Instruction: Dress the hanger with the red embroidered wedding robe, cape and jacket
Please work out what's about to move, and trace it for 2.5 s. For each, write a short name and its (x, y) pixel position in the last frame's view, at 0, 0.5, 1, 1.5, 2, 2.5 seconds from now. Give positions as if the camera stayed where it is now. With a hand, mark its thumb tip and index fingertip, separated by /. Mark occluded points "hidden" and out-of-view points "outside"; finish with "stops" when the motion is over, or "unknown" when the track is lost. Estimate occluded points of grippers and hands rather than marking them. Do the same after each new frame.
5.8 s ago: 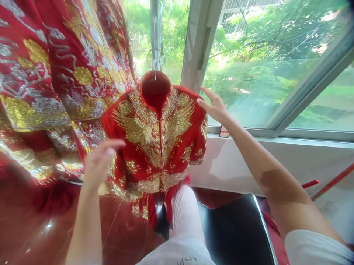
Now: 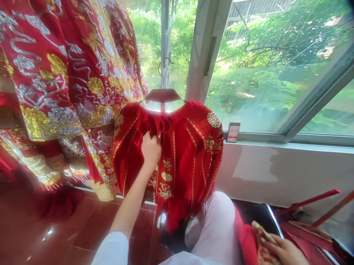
red jacket with gold phoenix embroidery: hidden hidden (257, 223) (265, 224) stops
left hand: (158, 136)/(158, 139) (162, 180)/(160, 185) (168, 141)/(165, 144) (165, 145)/(166, 132) (157, 138)/(160, 144) (148, 137)/(148, 135)

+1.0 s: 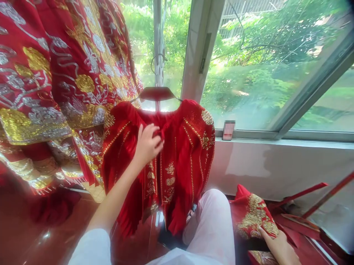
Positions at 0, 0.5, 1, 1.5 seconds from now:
red jacket with gold phoenix embroidery: (253, 221) (261, 224) stops
left hand: (163, 142)/(161, 145) (160, 146)/(161, 133) (152, 140)/(155, 145) (142, 138)/(142, 137)
right hand: (259, 226)/(265, 232) (189, 151)/(184, 149) (157, 143)/(157, 150) (168, 165)/(168, 171)

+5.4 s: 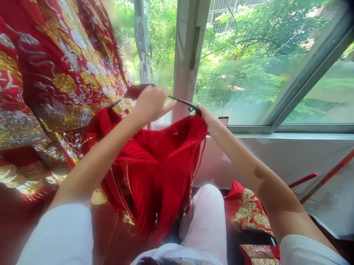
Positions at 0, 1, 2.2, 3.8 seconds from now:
red pleated garment with gold trim: (152, 173) (159, 156) (151, 162) (153, 162)
left hand: (170, 104)/(163, 107) (179, 93)/(174, 98) (65, 85)/(76, 93) (115, 89)/(117, 92)

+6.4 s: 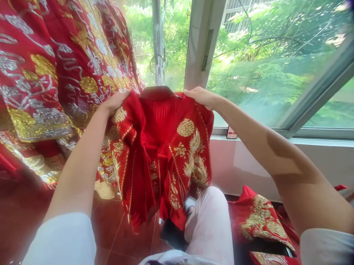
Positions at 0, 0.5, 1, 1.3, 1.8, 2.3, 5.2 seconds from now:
red pleated garment with gold trim: (160, 155) (160, 159) (161, 158) (161, 158) (159, 158) (159, 152) (155, 144)
left hand: (135, 92)/(134, 101) (135, 100)/(128, 111) (146, 135)/(137, 133) (127, 140)/(120, 144) (145, 150)/(137, 146) (160, 166)/(156, 161) (147, 228)/(141, 242)
right hand: (180, 91)/(185, 105) (186, 99)/(179, 97) (181, 132)/(176, 136) (171, 128)/(173, 134) (167, 139)/(169, 141) (163, 169)/(159, 163) (170, 191)/(170, 201)

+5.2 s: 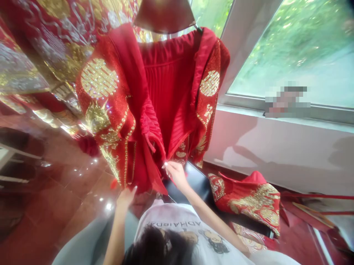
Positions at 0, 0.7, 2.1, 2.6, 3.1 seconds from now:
left hand: (143, 182)/(137, 190) (156, 154)/(156, 160) unknown
right hand: (164, 163)/(163, 170) (156, 155)/(154, 159) (153, 145)/(152, 151) (151, 127)/(147, 129) (160, 122)/(157, 131)

